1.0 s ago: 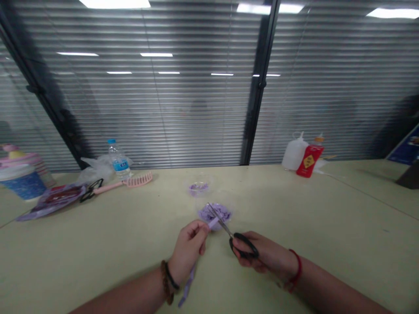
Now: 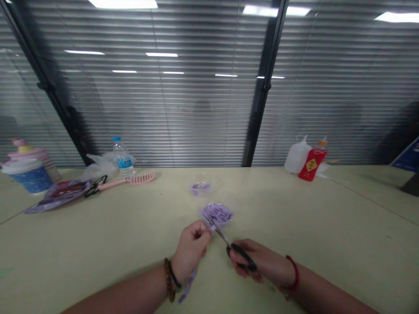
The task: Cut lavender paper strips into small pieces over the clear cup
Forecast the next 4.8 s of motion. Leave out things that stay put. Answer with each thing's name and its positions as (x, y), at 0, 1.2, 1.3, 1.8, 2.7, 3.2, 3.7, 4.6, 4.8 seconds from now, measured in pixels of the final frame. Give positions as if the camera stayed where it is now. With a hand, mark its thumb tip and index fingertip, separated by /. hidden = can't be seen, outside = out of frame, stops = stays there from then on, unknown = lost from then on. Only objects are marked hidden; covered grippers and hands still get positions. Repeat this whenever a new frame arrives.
black-handled scissors: (229, 245) (230, 245) (230, 244) (234, 237) (231, 243) (232, 246) (231, 243) (232, 238) (231, 239)
lavender paper strip: (194, 270) (194, 270) (194, 270) (195, 267) (194, 269) (195, 266) (212, 225) stops
left hand: (211, 231)/(205, 239) (212, 225)/(208, 236) (211, 225)/(208, 236) (208, 222)/(205, 232) (211, 226)/(208, 236) (208, 223)/(206, 233) (211, 225)/(208, 233) stops
right hand: (226, 254)/(239, 269) (227, 254)/(239, 267) (227, 254)/(239, 267) (233, 240)/(239, 260) (228, 251)/(240, 266) (229, 255)/(244, 270) (229, 251)/(242, 266) (229, 246)/(242, 261) (228, 249)/(242, 263)

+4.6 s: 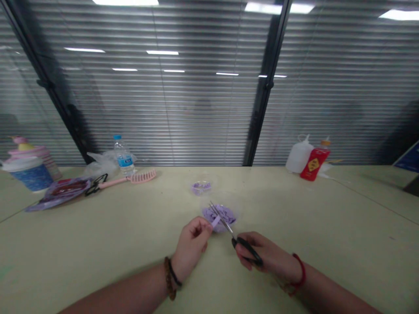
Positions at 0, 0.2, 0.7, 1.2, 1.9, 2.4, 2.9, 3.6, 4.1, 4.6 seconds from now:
black-handled scissors: (234, 237) (234, 238) (233, 241) (234, 236) (233, 246) (234, 236) (235, 239) (233, 243) stops
right hand: (232, 246)/(245, 261) (231, 249)/(244, 263) (231, 254)/(242, 264) (229, 242)/(244, 256) (231, 256)/(244, 270) (232, 241)/(242, 258) (234, 243)/(244, 262) (231, 252)/(245, 270) (229, 250)/(245, 267) (229, 250)/(244, 266)

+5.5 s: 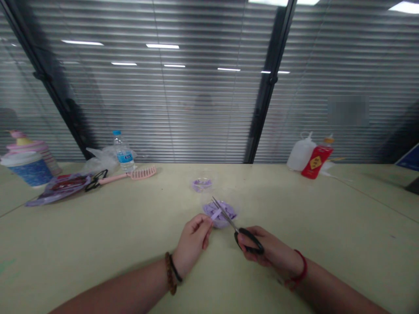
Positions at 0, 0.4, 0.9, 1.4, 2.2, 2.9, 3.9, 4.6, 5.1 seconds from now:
black-handled scissors: (237, 230) (236, 237) (234, 239) (236, 234) (233, 240) (235, 238) (234, 241) (235, 232) (235, 242)
right hand: (235, 234)/(244, 249) (236, 242)/(246, 259) (231, 249)/(247, 264) (234, 240)/(245, 254) (231, 249)/(246, 264) (231, 246)/(245, 258) (231, 249)/(246, 264) (231, 238)/(244, 253) (232, 251)/(249, 267)

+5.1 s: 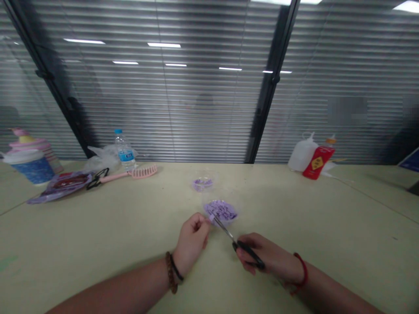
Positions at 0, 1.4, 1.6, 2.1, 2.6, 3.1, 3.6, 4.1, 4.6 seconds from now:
black-handled scissors: (235, 242) (233, 241) (233, 241) (236, 230) (232, 242) stops
right hand: (232, 251)/(249, 268) (231, 252)/(243, 264) (231, 251)/(243, 264) (232, 234)/(244, 253) (228, 252)/(244, 267) (227, 245)/(242, 261) (228, 258)/(240, 259) stops

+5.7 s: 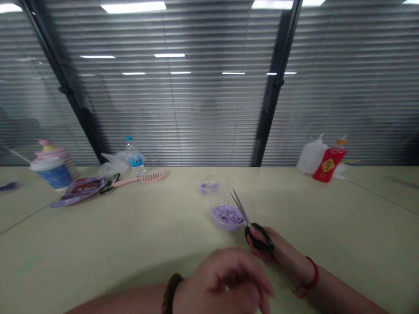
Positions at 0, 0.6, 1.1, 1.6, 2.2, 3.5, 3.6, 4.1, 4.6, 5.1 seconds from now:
black-handled scissors: (249, 224) (250, 227) (278, 203) (273, 205) (271, 206) (269, 206) stops
clear plastic cup: (228, 215) (228, 215) (228, 215) (228, 215) (228, 215) (233, 221) (233, 221) (233, 224) stops
bunch of small lavender paper pieces: (228, 215) (228, 215) (234, 217) (232, 221) hidden (242, 221) (241, 223) (236, 223) (241, 224) (238, 226)
right hand: (249, 225)/(253, 247) (251, 235)/(254, 250) (273, 203)/(269, 214) (270, 204)/(268, 214) (268, 204)/(267, 214) (265, 205)/(264, 216) stops

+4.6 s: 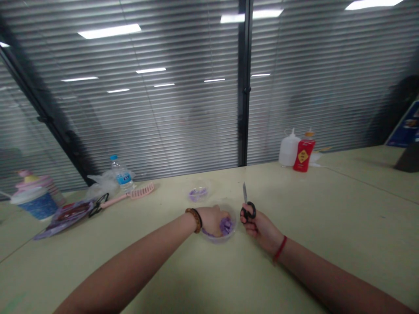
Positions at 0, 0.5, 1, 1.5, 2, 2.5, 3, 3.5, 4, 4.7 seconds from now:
clear plastic cup: (219, 226) (218, 227) (218, 227) (219, 227) (218, 228) (220, 235) (220, 235) (221, 236) (222, 242) (221, 240)
bunch of small lavender paper pieces: (225, 226) (220, 227) (219, 229) (223, 227) (219, 230) (221, 234) (220, 228) (226, 235) (222, 238) (224, 239)
left hand: (224, 236)/(230, 221) (220, 217)/(229, 222) (222, 226)/(227, 218) (220, 222)/(231, 225) (223, 227)/(233, 213) (218, 227)/(230, 227) (219, 221)/(230, 201) (218, 246)/(224, 233) (220, 236)/(231, 227) (219, 245)/(229, 230)

